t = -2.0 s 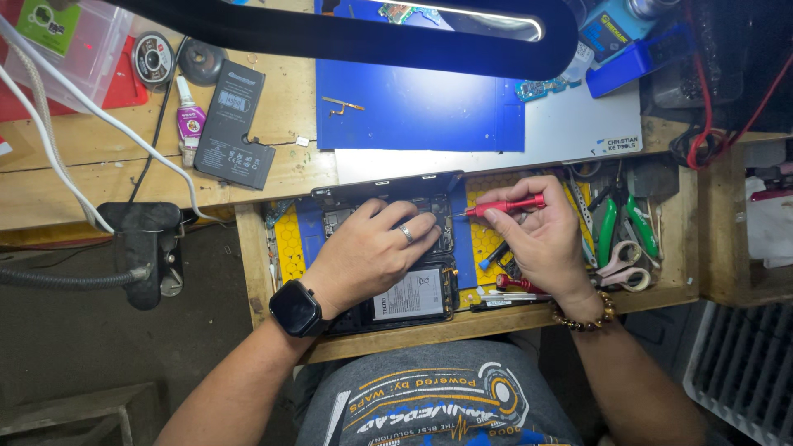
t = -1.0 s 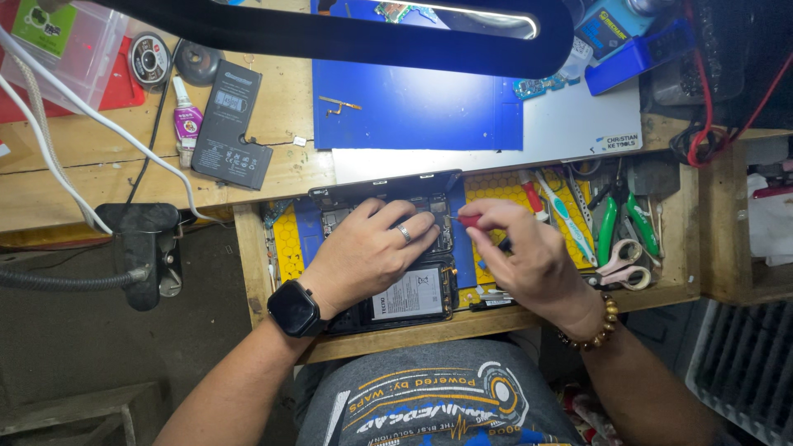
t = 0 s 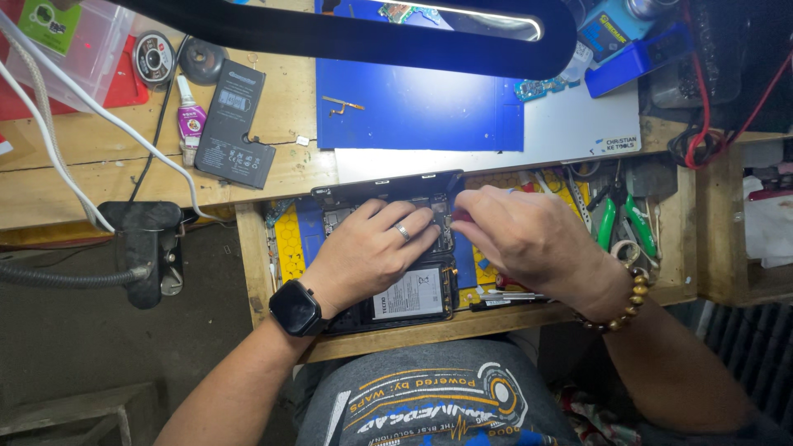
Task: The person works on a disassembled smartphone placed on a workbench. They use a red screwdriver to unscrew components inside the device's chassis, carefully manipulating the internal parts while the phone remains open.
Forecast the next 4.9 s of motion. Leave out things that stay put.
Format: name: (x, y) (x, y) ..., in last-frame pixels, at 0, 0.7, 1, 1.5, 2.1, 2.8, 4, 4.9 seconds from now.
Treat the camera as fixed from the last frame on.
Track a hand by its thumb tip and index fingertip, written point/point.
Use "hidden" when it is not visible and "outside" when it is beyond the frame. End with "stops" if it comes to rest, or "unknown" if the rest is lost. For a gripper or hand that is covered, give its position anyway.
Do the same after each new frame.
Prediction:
red precision screwdriver: (460, 217) (462, 217) (462, 217) (464, 214) (589, 109) (574, 88) (489, 234) (486, 235)
left hand: (410, 250)/(433, 226) (410, 249)/(433, 225) (409, 249)/(434, 224) (408, 249)/(434, 226) (405, 249)/(433, 228) (406, 246)/(433, 227) (426, 250)/(419, 238) (423, 248)/(417, 241)
right hand: (455, 231)/(463, 206) (459, 232)/(462, 207) (458, 229)/(464, 209) (462, 226)/(460, 194) (557, 109)/(605, 93) (541, 87)/(583, 70) (480, 237)/(498, 222) (476, 241)/(493, 224)

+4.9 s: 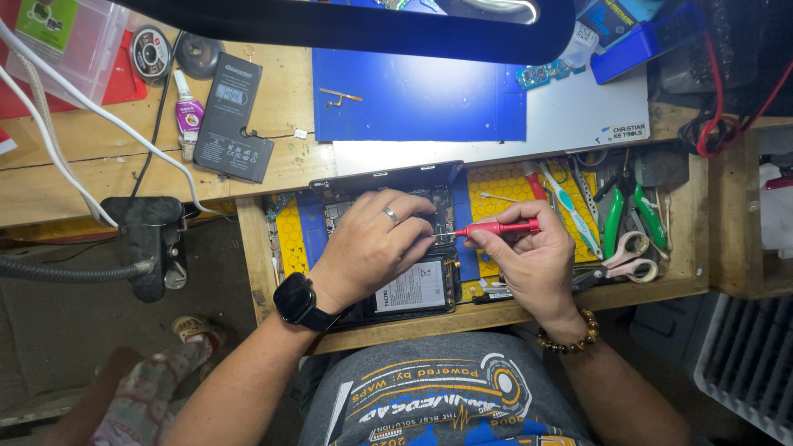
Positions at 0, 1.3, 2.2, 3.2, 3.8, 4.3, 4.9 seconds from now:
red precision screwdriver: (492, 228) (511, 223) (507, 224) (459, 220) (460, 222) (463, 222) (467, 218)
left hand: (427, 241)/(421, 234) (415, 240)/(438, 223) stops
right hand: (481, 234)/(499, 217) (499, 225)/(521, 212) (494, 226)/(517, 215) (462, 238)/(469, 217) (462, 238)/(459, 218) (466, 238)/(460, 200) (459, 231)/(463, 190)

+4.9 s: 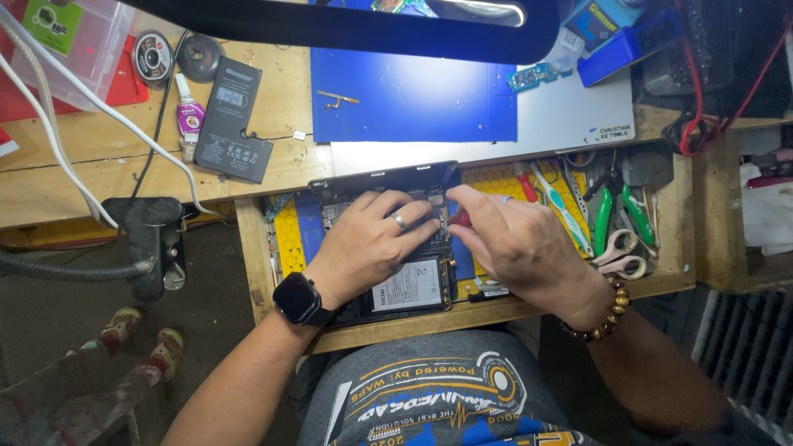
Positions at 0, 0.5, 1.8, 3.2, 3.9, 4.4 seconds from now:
red precision screwdriver: (461, 218) (565, 112) (492, 213) (485, 215) (497, 220) (490, 221)
left hand: (411, 243)/(433, 223) (408, 241)/(433, 223) (423, 233)/(418, 219) stops
right hand: (453, 231)/(456, 190) (536, 113)/(580, 98) (486, 214)/(503, 199) (476, 216)/(492, 204) (487, 221)/(507, 211) (478, 223)/(500, 212)

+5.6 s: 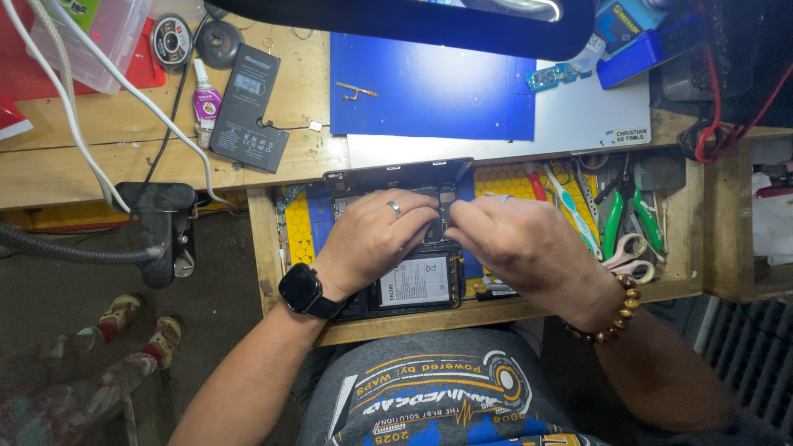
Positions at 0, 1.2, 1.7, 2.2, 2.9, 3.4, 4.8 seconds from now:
red precision screwdriver: hidden (455, 220) (470, 222) (491, 211) (505, 209) (501, 219) (498, 219)
right hand: (452, 238)/(467, 227) (452, 232)/(455, 209) (462, 234)/(468, 211) (477, 217)/(497, 201) (498, 214)/(515, 196) (495, 230)/(513, 209) (491, 230)/(508, 207)

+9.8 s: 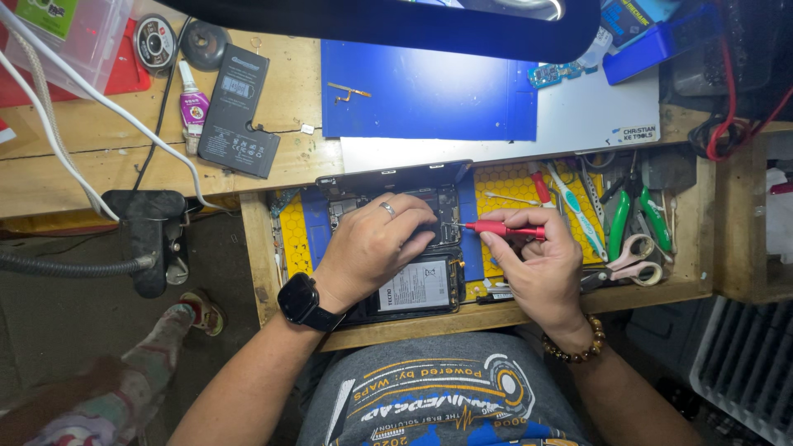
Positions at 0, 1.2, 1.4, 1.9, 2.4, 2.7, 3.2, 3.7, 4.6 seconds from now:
red precision screwdriver: (501, 229) (456, 225) (447, 224) (454, 224) (453, 225) (458, 220) (456, 222) (487, 208) (566, 61)
right hand: (487, 238)/(507, 222) (451, 238)/(441, 209) (452, 240)/(444, 207) (453, 234)/(451, 203) (455, 236)/(447, 199) (455, 236)/(453, 191) (453, 234)/(449, 198) (477, 229)/(482, 197) (524, 35)/(550, 19)

